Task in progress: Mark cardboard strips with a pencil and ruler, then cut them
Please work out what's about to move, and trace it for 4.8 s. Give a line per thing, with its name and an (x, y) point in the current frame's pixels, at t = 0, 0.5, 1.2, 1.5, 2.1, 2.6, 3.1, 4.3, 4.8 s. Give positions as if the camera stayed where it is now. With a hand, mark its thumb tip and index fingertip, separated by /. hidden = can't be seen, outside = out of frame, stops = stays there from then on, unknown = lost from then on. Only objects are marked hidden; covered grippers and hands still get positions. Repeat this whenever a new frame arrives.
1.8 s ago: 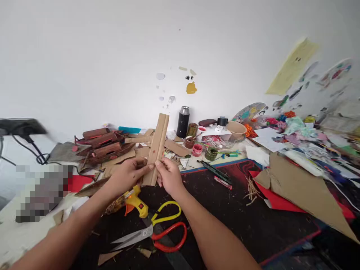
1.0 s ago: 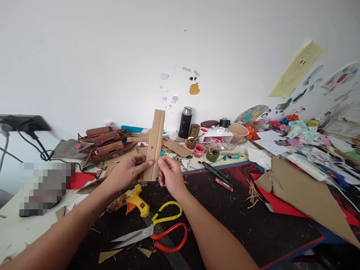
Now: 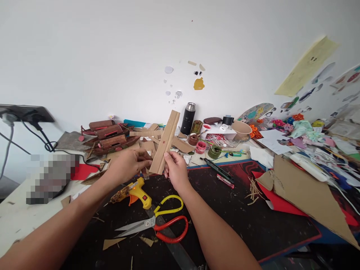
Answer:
long cardboard strip: (165, 143) (167, 142) (165, 144) (164, 145) (159, 146) (156, 147) (149, 151) (144, 157) (144, 155)
yellow hot glue gun: (136, 191) (145, 203) (119, 191) (118, 192) (127, 192) (125, 196) stops
bunch of small cardboard scraps: hidden (62, 214) (62, 214) (62, 214) (62, 214) (62, 214) (62, 214) (68, 209) (67, 179)
left hand: (156, 163)/(149, 165) (144, 208)/(155, 199) (138, 211)/(138, 211) (136, 212)/(133, 215) (140, 211)/(145, 206) outside/(42, 213) (42, 231)/(59, 213) (85, 205)/(85, 208) (85, 171)/(82, 176)
right hand: (162, 151)/(164, 160) (167, 149)/(167, 156) (164, 151)/(166, 159) (163, 152)/(165, 160) (158, 155)/(161, 162) (155, 157)/(159, 164) (149, 163)/(154, 169) (148, 169)/(151, 176) (147, 168)/(149, 175)

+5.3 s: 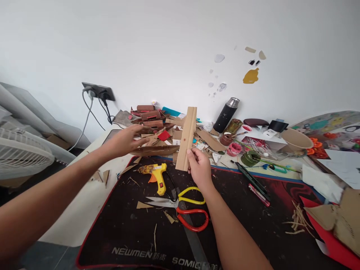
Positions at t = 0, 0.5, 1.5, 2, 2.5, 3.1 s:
long cardboard strip: (187, 139) (181, 140) (181, 141) (179, 142) (179, 143) (176, 142)
bunch of triangular cardboard scraps: (101, 177) (101, 174) (129, 144) hidden hidden hidden
narrow pointed cardboard scrap: (127, 170) (127, 170) (127, 170) (125, 165) (140, 123) hidden
left hand: (153, 138)/(152, 131) (115, 173)/(105, 171) (137, 146)/(137, 144) (126, 168)/(126, 168) (138, 126)/(139, 127) (137, 160)/(142, 160)
right hand: (187, 149)/(186, 156) (181, 153)/(182, 161) (183, 153)/(182, 160) (181, 154)/(181, 160) (181, 155)/(180, 161) (179, 156)/(177, 162)

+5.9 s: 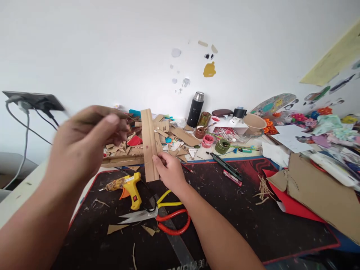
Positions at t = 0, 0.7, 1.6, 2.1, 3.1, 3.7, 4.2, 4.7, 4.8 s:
long cardboard strip: (150, 146) (150, 143) (146, 137) (141, 133) (109, 110) (112, 113) (118, 114) (123, 117) (124, 117)
clear plastic ruler: (175, 240) (175, 240) (175, 240) (175, 240) (175, 240) (175, 240) (173, 237) (179, 224) (182, 224)
left hand: (122, 119)/(127, 118) (153, 137)/(146, 144) (146, 130)/(139, 138) (142, 127)/(138, 134) (118, 114)/(114, 120) (121, 116)/(118, 118) (128, 118)/(125, 121) (130, 120)/(128, 120) (131, 120)/(128, 122)
right hand: (153, 157)/(152, 163) (152, 157)/(153, 163) (152, 154)/(154, 163) (151, 157)/(157, 168) (159, 147)/(162, 158) (159, 185)/(163, 189) (170, 258)/(182, 223) (194, 237)/(197, 218) (199, 237)/(200, 219)

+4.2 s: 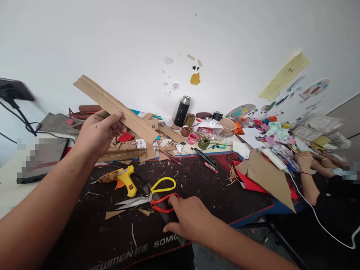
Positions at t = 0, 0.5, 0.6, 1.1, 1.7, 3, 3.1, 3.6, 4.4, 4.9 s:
long cardboard strip: (116, 110) (120, 113) (121, 113) (129, 119) (133, 122) (142, 127) (142, 130) (149, 133) (143, 131) (146, 135)
clear plastic ruler: (166, 212) (170, 203) (172, 203) (174, 204) (180, 200) (163, 128) (162, 128) (166, 132) (160, 132) (161, 134)
left hand: (126, 114)/(121, 116) (128, 116)/(124, 116) (129, 116)/(124, 118) (136, 122)/(132, 122) (140, 124)/(135, 125) (146, 132)/(144, 133) (148, 131)/(146, 134) (155, 136)/(151, 136) (142, 128)/(133, 138) (138, 127)/(134, 126)
right hand: (163, 233)/(171, 206) (181, 216)/(183, 201) (185, 215)/(186, 201) (189, 217)/(190, 212) (186, 208)/(194, 205) (184, 132)/(183, 143) (182, 132)/(180, 142) (180, 136)/(178, 146) (174, 139)/(173, 152) (181, 136)/(177, 149)

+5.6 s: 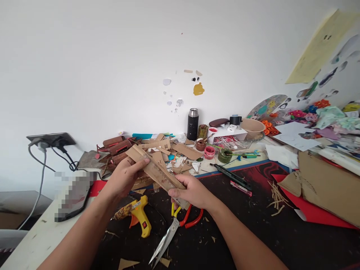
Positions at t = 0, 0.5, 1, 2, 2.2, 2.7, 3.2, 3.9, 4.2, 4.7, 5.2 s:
long cardboard strip: (157, 175) (159, 176) (158, 174) (155, 175) (155, 174) (155, 174) (154, 173) (156, 171) (157, 171) (152, 168) (151, 167)
clear plastic ruler: (160, 176) (160, 176) (159, 173) (155, 173) (155, 173) (156, 173) (155, 171) (153, 167) (154, 167) (149, 163) (148, 162)
left hand: (152, 159)/(149, 158) (149, 157)/(145, 156) (148, 156)/(146, 155) (137, 148)/(141, 155) (137, 149)/(141, 154) (137, 148)/(140, 156) (137, 148)/(139, 155) (151, 157)/(149, 160) (154, 157)/(151, 164) (149, 155)/(145, 160) (148, 156)/(144, 157)
right hand: (166, 191)/(170, 192) (166, 187)/(172, 191) (168, 182)/(175, 189) (170, 179)/(172, 190) (169, 179)/(171, 190) (170, 178)/(173, 191) (169, 178)/(172, 190) (170, 176)/(177, 188) (171, 175)/(175, 186) (172, 174)/(175, 184) (171, 174)/(174, 183)

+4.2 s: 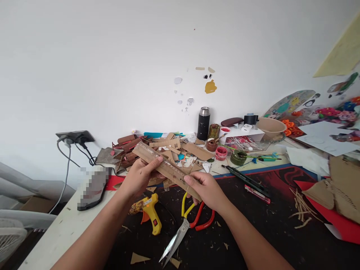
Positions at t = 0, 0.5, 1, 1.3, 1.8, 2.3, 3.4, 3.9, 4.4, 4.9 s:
long cardboard strip: (167, 170) (163, 167) (161, 165) (163, 166) (160, 164) (160, 165) (141, 155) (143, 156) (146, 157) (148, 158)
clear plastic ruler: (164, 166) (160, 162) (158, 161) (161, 161) (158, 160) (158, 160) hidden hidden hidden (142, 154)
red pencil: hidden hidden hidden hidden hidden hidden hidden (199, 181) (195, 178) (201, 169)
left hand: (165, 156)/(162, 162) (160, 154)/(156, 159) (159, 155)/(155, 156) stops
right hand: (182, 175)/(185, 187) (183, 174)/(185, 185) (182, 174)/(184, 183) (182, 174)/(184, 182) (181, 174)/(183, 181) (180, 176)/(184, 184) (189, 167)/(190, 178) (223, 176)/(225, 187) (198, 185)/(202, 185) (199, 177)/(205, 182)

